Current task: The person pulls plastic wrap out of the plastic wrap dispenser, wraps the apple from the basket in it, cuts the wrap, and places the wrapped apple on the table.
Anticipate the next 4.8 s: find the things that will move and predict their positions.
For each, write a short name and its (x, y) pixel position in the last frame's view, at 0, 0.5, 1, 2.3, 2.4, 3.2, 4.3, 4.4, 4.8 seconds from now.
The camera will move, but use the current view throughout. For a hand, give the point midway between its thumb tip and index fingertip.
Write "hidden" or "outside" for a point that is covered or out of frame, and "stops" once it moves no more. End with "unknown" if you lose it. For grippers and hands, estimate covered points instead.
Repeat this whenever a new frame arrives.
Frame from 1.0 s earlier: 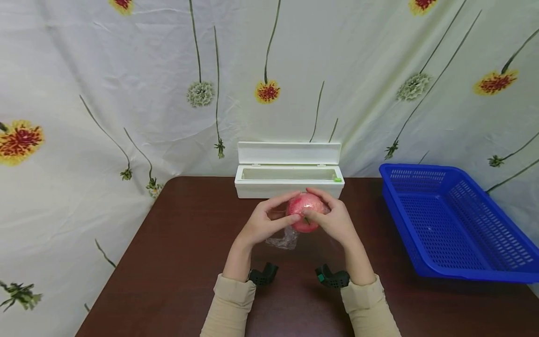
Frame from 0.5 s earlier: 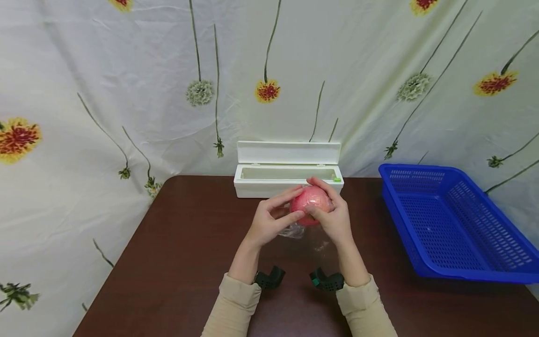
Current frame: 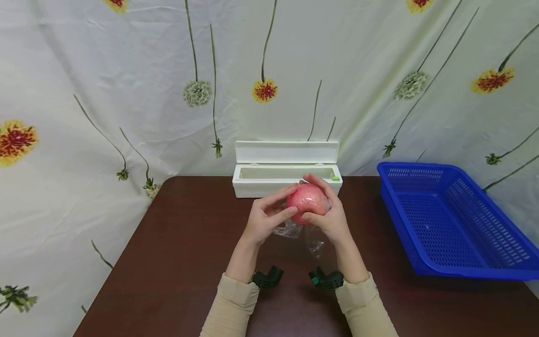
left hand: (284, 199) (289, 204) (293, 211) (293, 199) (293, 199) (290, 198) stops
right hand: (295, 193) (294, 200) (288, 208) (297, 194) (297, 194) (295, 195) (301, 188) (301, 189) (298, 198)

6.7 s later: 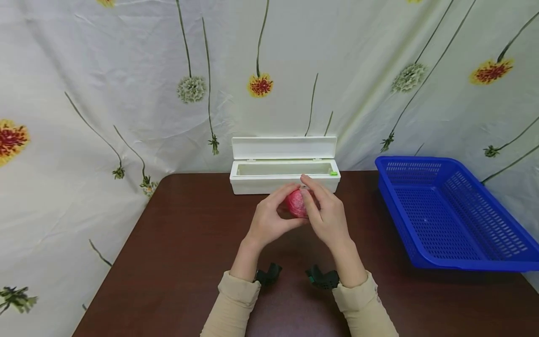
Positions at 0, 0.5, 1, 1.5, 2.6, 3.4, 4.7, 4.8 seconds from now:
red apple in clear plastic wrap: (301, 202) (308, 208) (310, 208) (310, 207) (302, 200) (308, 198) (316, 202) (318, 202)
right hand: (291, 185) (300, 185) (308, 185) (310, 186) (312, 179) (321, 176) (323, 182) (326, 183)

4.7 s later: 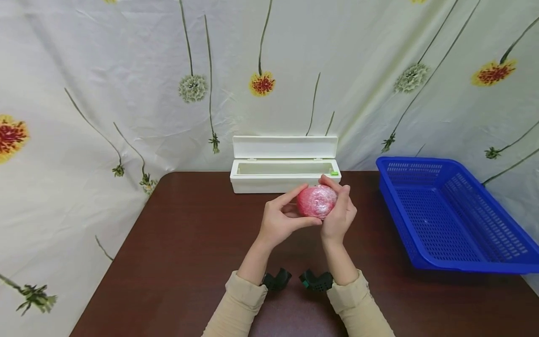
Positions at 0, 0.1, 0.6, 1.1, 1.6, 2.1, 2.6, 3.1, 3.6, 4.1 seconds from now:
red apple in clear plastic wrap: (317, 201) (319, 201) (321, 201) (310, 191) (310, 195) (305, 199) (304, 205) (304, 206) (293, 197) (292, 194)
left hand: (302, 204) (303, 203) (306, 203) (295, 199) (291, 196) (290, 197) (294, 204) (293, 205) (283, 197) (279, 193)
right hand: (324, 181) (327, 182) (330, 181) (317, 174) (315, 175) (307, 176) (303, 180) (304, 181) (299, 187) (295, 199)

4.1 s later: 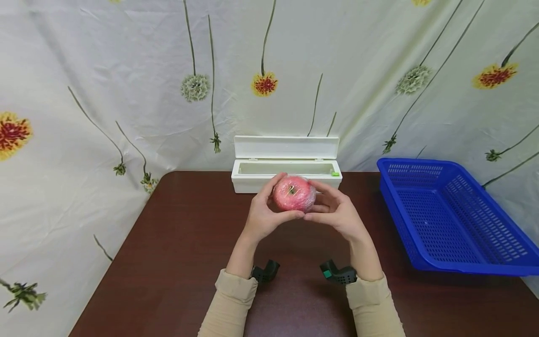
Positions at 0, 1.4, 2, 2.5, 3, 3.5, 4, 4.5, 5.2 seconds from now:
red apple in clear plastic wrap: (294, 195) (301, 194) (301, 193) (298, 199) (297, 205) (297, 209) (296, 214) stops
left hand: (281, 193) (278, 195) (280, 195) (277, 199) (278, 204) (278, 209) (278, 213) stops
right hand: (297, 199) (307, 194) (304, 195) (300, 200) (297, 205) (296, 209) (294, 212) stops

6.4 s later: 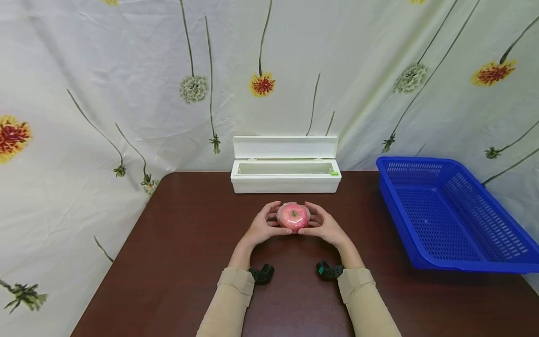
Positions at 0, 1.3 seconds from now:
left hand: (275, 214) (266, 222)

